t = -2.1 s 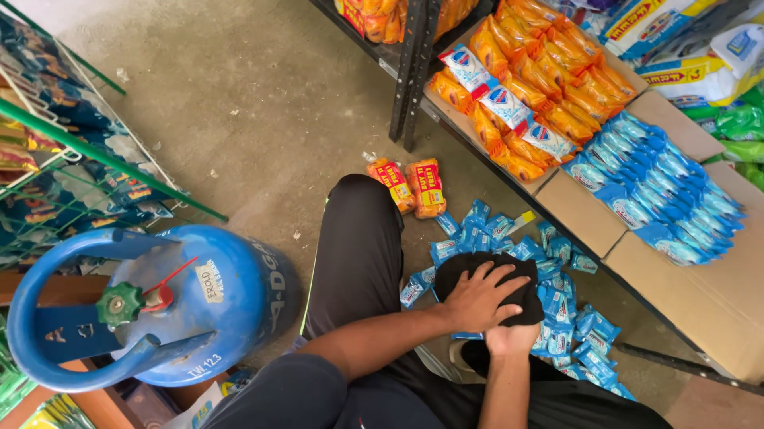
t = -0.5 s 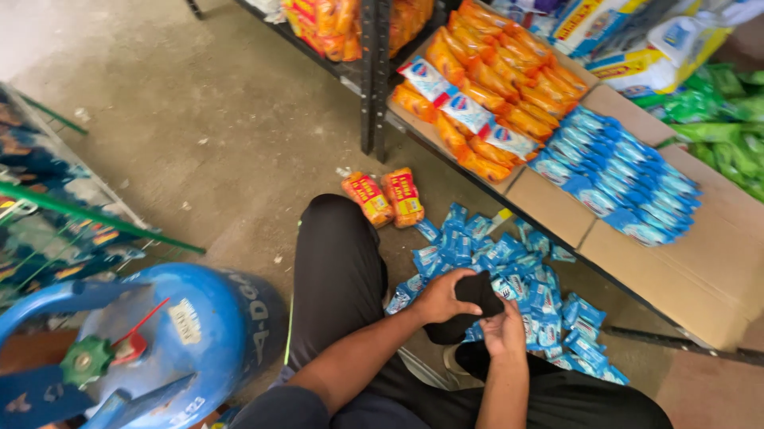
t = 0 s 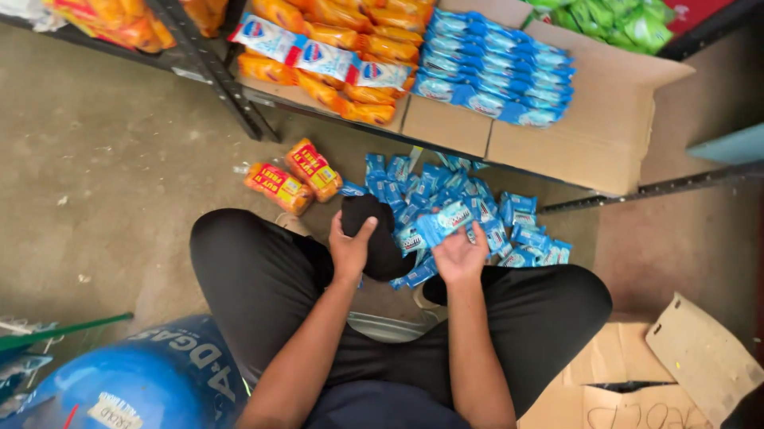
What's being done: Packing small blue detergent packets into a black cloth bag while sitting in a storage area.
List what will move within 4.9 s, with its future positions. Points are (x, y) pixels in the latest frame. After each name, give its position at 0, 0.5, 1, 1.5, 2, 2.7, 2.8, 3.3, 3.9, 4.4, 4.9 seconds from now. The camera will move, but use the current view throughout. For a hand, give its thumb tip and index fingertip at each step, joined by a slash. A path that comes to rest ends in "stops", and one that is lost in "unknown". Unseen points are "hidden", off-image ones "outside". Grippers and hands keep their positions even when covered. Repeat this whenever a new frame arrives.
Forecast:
black cloth: (375, 238) (386, 253) (389, 258) (381, 258) (401, 256) (405, 258) (404, 260) (404, 257) (407, 260) (404, 266) (401, 232)
strip of blue detergent packets: (437, 226) (414, 246) (413, 254) (406, 249) (418, 239) (421, 236) (420, 237) (420, 244) (426, 245) (422, 247) (425, 251)
left hand: (381, 222)/(352, 209) (393, 230)/(383, 214) (394, 242)/(386, 228) (387, 234)/(379, 224) (410, 261)/(402, 235) (412, 270)/(408, 238) (409, 271)/(407, 239) (412, 266)/(398, 231) (422, 269)/(408, 236) (416, 256)/(407, 233) (411, 246)/(395, 217)
right hand: (477, 220)/(460, 210) (430, 232)/(412, 238) (433, 250)/(414, 250) (432, 246)/(408, 237) (431, 241)/(414, 236) (431, 251)/(427, 238) (428, 251)/(426, 241) (424, 250)/(413, 244) (424, 258)/(443, 236) (414, 255)/(434, 235) (434, 246)/(430, 240)

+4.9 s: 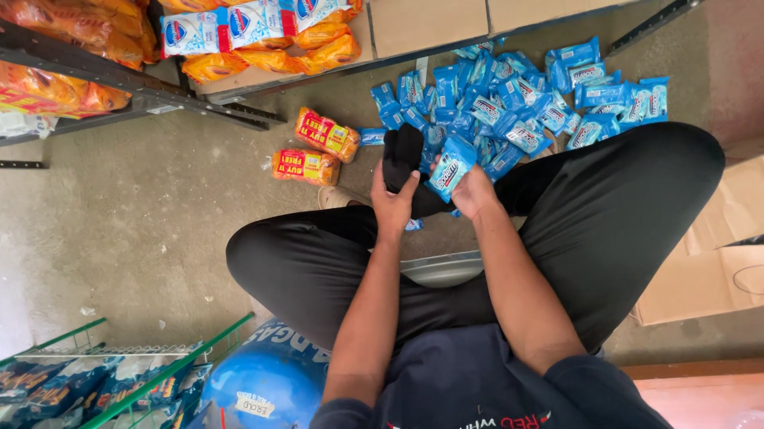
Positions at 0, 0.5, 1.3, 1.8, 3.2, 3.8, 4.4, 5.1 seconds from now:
black cloth: (406, 164) (408, 164) (402, 186) (396, 186) (368, 193) (388, 144) (390, 161) (409, 173)
strip of blue detergent packets: (451, 167) (470, 158) (432, 151) (430, 153) (465, 82) hidden hidden (428, 173)
left hand: (422, 174)/(394, 152) (446, 193)/(435, 161) (419, 194)/(398, 162) (415, 191)/(393, 166) (360, 170)/(328, 162) (453, 177)/(450, 134) (442, 184)/(450, 165) (409, 164)/(389, 155)
right hand: (457, 157)/(452, 152) (474, 168)/(469, 171) (433, 155)/(416, 146) (436, 171)/(430, 141) (481, 82)/(464, 84) (493, 123)/(453, 159) (461, 122)/(441, 147) (423, 149)/(435, 158)

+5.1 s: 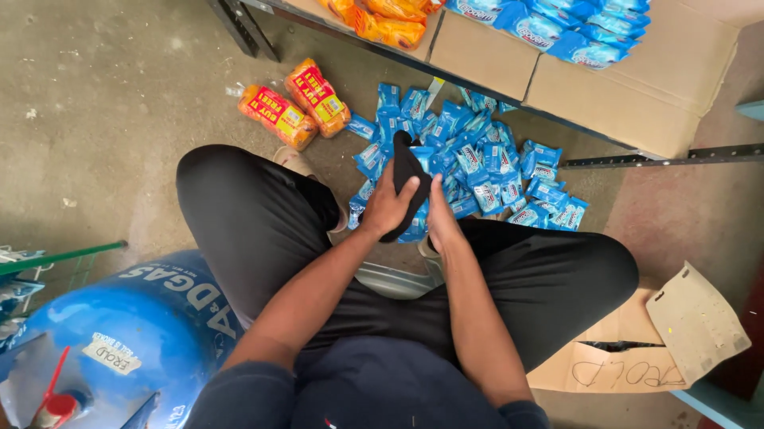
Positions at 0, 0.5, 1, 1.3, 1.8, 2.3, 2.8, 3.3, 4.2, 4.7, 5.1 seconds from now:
black cloth: (407, 181) (391, 172) (370, 154) (409, 172) (376, 154) (395, 165) (392, 162) (387, 158) (406, 167) (392, 173) (389, 158)
strip of blue detergent packets: (423, 191) (410, 211) (405, 198) (407, 212) (417, 194) (407, 209) (407, 205) (407, 201) (415, 212) (406, 217) (414, 206)
left hand: (416, 174)/(394, 156) (405, 163)/(380, 149) (363, 139)/(351, 142) (406, 163)/(399, 155) (394, 155)/(379, 139) (412, 182)/(403, 156) (406, 179)/(397, 154) (401, 175)/(389, 150) (420, 176)/(400, 147) (423, 180)/(403, 154) (402, 153)/(382, 140)
right hand: (438, 169)/(429, 180) (396, 220)/(399, 193) (398, 212)/(403, 194) (400, 224)/(401, 207) (407, 203)/(414, 191) (397, 221)/(404, 219) (400, 218)/(405, 202) (402, 214)/(405, 193) (433, 175)/(424, 175) (428, 180)/(422, 181) (428, 181)/(419, 183)

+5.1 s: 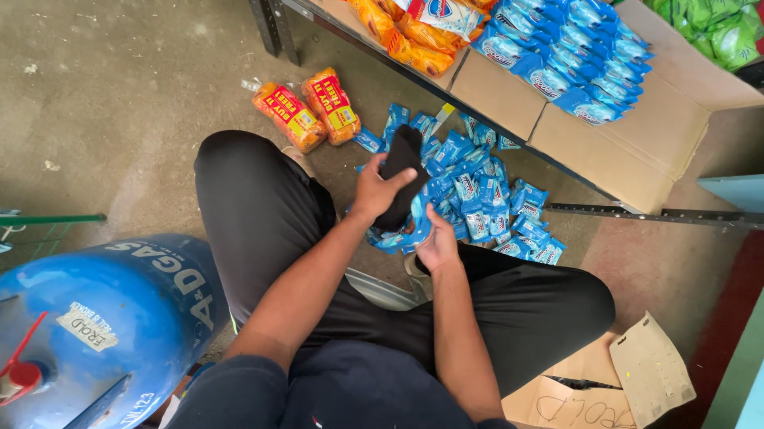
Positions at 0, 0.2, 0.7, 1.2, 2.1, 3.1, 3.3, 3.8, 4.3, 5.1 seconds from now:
black cloth: (401, 176) (376, 165) (407, 179) (407, 183) (407, 184) (402, 186) (403, 186) (416, 178) (409, 176) (392, 164)
strip of blue detergent packets: (414, 226) (424, 215) (423, 225) (437, 210) (434, 210) (430, 209) (430, 210) (437, 228) (416, 226) (408, 212)
left hand: (416, 173)/(397, 159) (385, 148)/(373, 145) (420, 183)/(400, 163) (425, 185)/(412, 167) (435, 203)/(409, 168) (426, 189)/(407, 171) (422, 187)/(404, 170) (439, 203)/(431, 169) (428, 181)/(412, 163) (412, 179)/(393, 160)
right hand: (432, 205)/(422, 205) (438, 203)/(428, 202) (439, 200)/(426, 202) (455, 198)/(435, 200) (449, 195)/(438, 201) (444, 196)/(433, 206) (443, 196)/(432, 203) (461, 194)/(446, 189) (436, 198)/(423, 197) (440, 201)/(425, 206)

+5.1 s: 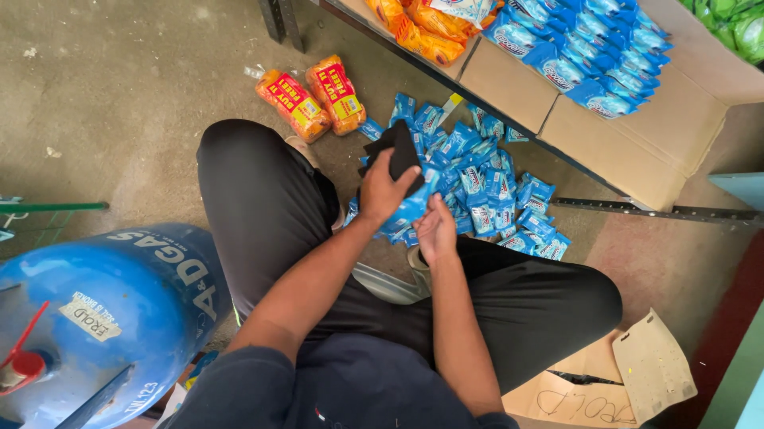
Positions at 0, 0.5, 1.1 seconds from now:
black cloth: (396, 155) (397, 168) (412, 188)
strip of blue detergent packets: (412, 205) (420, 194) (440, 191)
left hand: (416, 171)/(397, 152) (415, 175)/(403, 160) (427, 204)/(420, 186)
right hand: (444, 194)/(429, 198) (437, 195)/(430, 192) (447, 194)/(442, 190)

